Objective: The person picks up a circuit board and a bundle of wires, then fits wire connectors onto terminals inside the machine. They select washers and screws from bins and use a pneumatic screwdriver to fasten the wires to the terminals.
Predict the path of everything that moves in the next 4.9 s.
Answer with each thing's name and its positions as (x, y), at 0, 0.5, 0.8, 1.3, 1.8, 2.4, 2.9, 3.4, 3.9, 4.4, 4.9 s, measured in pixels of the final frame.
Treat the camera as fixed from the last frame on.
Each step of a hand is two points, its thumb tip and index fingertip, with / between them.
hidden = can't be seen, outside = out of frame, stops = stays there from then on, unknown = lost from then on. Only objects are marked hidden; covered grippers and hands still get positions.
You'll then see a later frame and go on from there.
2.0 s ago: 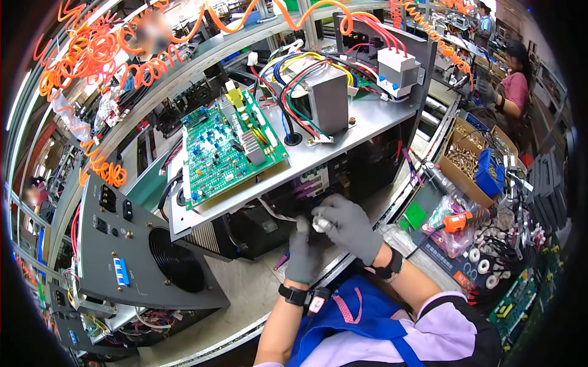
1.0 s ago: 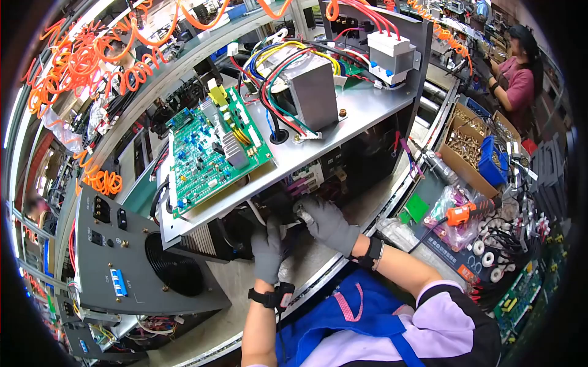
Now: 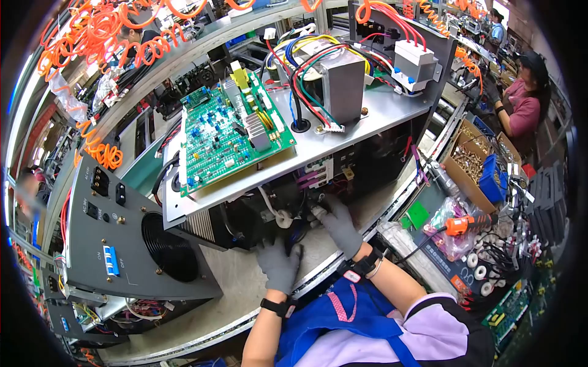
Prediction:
left hand: (292, 241)/(279, 232) (304, 222)/(306, 220) (304, 216)/(300, 212) (285, 241)/(277, 233) (188, 222)/(166, 218) (221, 251)/(192, 243) (289, 312)/(262, 298) (299, 304)/(275, 290) (298, 306)/(279, 290) (300, 306)/(286, 293) (301, 302)/(292, 289)
right hand: (314, 208)/(312, 198) (323, 203)/(319, 198) (321, 198)/(321, 189) (326, 208)/(329, 193) (407, 148)/(409, 131) (408, 160)/(429, 141) (401, 143)/(410, 150) (401, 156)/(408, 161) (398, 170)/(405, 174) (394, 176)/(402, 183) (464, 196)/(463, 194)

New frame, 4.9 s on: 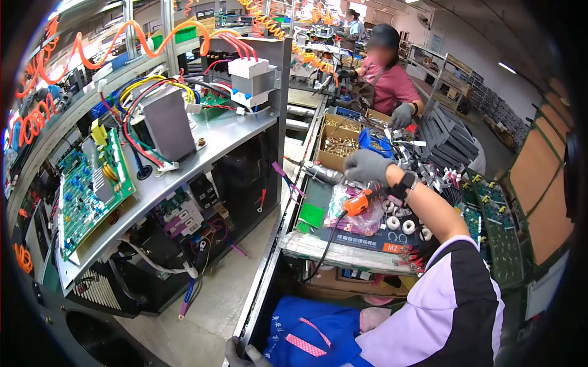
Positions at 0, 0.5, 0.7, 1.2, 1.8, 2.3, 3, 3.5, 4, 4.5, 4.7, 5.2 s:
orange electric screwdriver: (362, 200) (366, 210) (364, 209) (383, 229) stops
short purple jumper wire: hidden hidden hidden hidden hidden hidden hidden hidden hidden hidden (312, 195) (217, 297)
short purple jumper wire: hidden hidden hidden hidden hidden hidden hidden hidden hidden hidden (313, 199) (219, 303)
left hand: (248, 346)/(232, 339) (255, 335)/(244, 328) (257, 336)/(247, 328) (258, 334)/(254, 327) (263, 332)/(261, 325) (263, 335)/(261, 328) (268, 331)/(265, 324) (267, 333)/(264, 327) (267, 334)/(264, 327) (267, 338)/(262, 332) (268, 338)/(264, 334) (242, 357)/(239, 354)
right hand: (347, 174)/(346, 173) (369, 201)/(381, 202) (352, 195)/(361, 196) (359, 209)/(361, 204) (348, 215)/(347, 202) (349, 183)/(354, 178) (356, 196)/(353, 186) (342, 192)/(342, 196) (358, 198)/(355, 192) (366, 182)/(365, 177) (330, 202)/(324, 195) (225, 294)/(223, 288)

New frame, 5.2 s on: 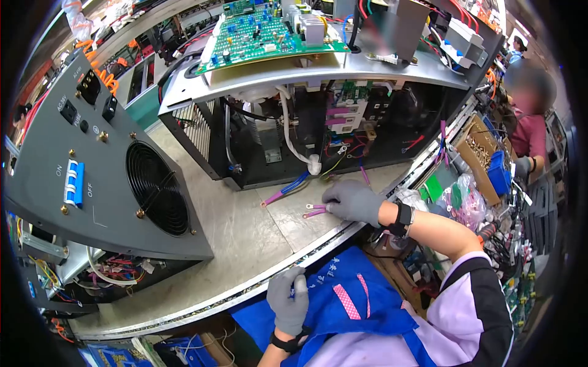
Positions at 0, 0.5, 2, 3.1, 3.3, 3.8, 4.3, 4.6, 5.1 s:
left hand: (302, 277)/(302, 272) (331, 243)/(318, 224) (317, 257)/(308, 241) (249, 314)/(239, 307) (209, 364)/(199, 361) outside outside outside outside
right hand: (329, 208)/(328, 202) (321, 203)/(321, 201) (325, 210)/(324, 203) (312, 218)/(303, 206) (279, 276)/(272, 269) (225, 336)/(210, 321) (215, 348)/(204, 332) outside/(196, 356) (167, 364)/outside

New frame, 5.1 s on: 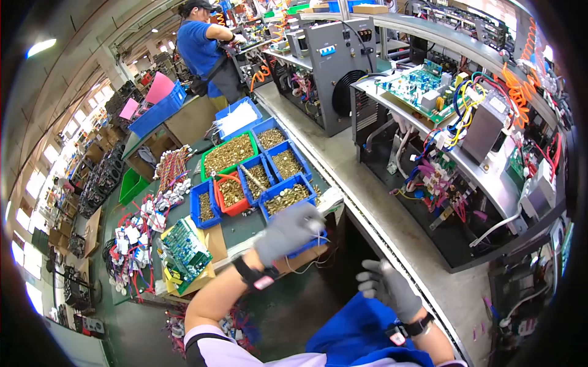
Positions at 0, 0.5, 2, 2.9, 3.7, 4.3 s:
flat metal washer: (317, 226) hidden hidden (483, 350) hidden hidden
left hand: (317, 227)/(317, 221) (239, 197)/(233, 190) (277, 188)/(280, 190) (485, 315)/(489, 312) (420, 273)/(421, 270) (271, 212)/(269, 212)
right hand: (384, 264)/(364, 268) (416, 281)/(406, 279) (435, 303)/(426, 296) (482, 351)/(484, 350) (474, 329)/(481, 318) (437, 302)/(442, 287)

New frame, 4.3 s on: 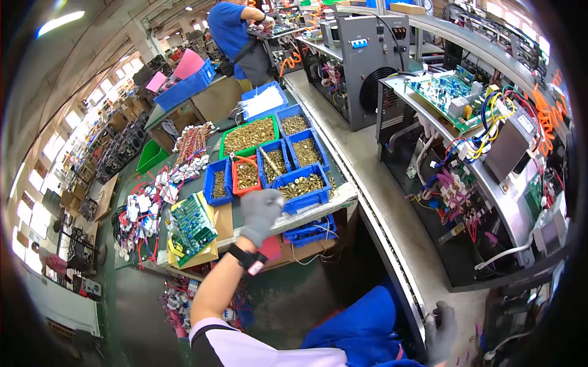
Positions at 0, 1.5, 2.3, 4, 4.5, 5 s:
handful of brass screws: hidden hidden (245, 134) hidden (438, 310) (444, 325)
left hand: (281, 198)/(280, 197) (267, 137)/(264, 127) (244, 131)/(245, 129) (427, 292)/(443, 279) (441, 294)/(448, 286) (454, 328)/(460, 312)
right hand: (430, 321)/(438, 306) (368, 251)/(368, 215) (369, 253)/(367, 216) (434, 284)/(424, 271) (462, 303)/(453, 287) (462, 322)/(461, 307)

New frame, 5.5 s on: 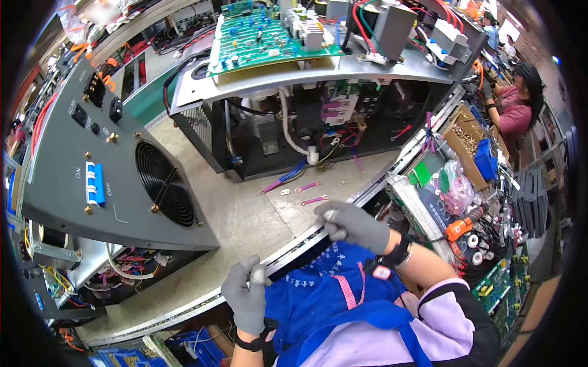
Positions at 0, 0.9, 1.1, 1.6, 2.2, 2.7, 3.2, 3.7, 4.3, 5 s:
handful of brass screws: (279, 233) (329, 174) stops
silver pneumatic screwdriver: (445, 151) (445, 151) (445, 151) (445, 151) (445, 151) (445, 151) (445, 142) (477, 93) (485, 188) (391, 247)
left hand: (258, 271)/(254, 260) (271, 287)/(262, 280) (274, 293)/(266, 285) (274, 282)/(267, 274) (270, 265)/(266, 259) (311, 234)/(299, 223) (323, 239)/(316, 228) (318, 248)/(312, 237) (497, 250)/(463, 139) (446, 286)/(434, 280)
right hand: (326, 215)/(315, 213) (339, 176)/(330, 162) (344, 170)/(338, 158) (345, 174)/(340, 167) (363, 174)/(362, 167) (452, 149)/(453, 139) (450, 158)/(450, 151) (471, 106)/(469, 103) (467, 198)/(478, 185) (391, 203)/(366, 232)

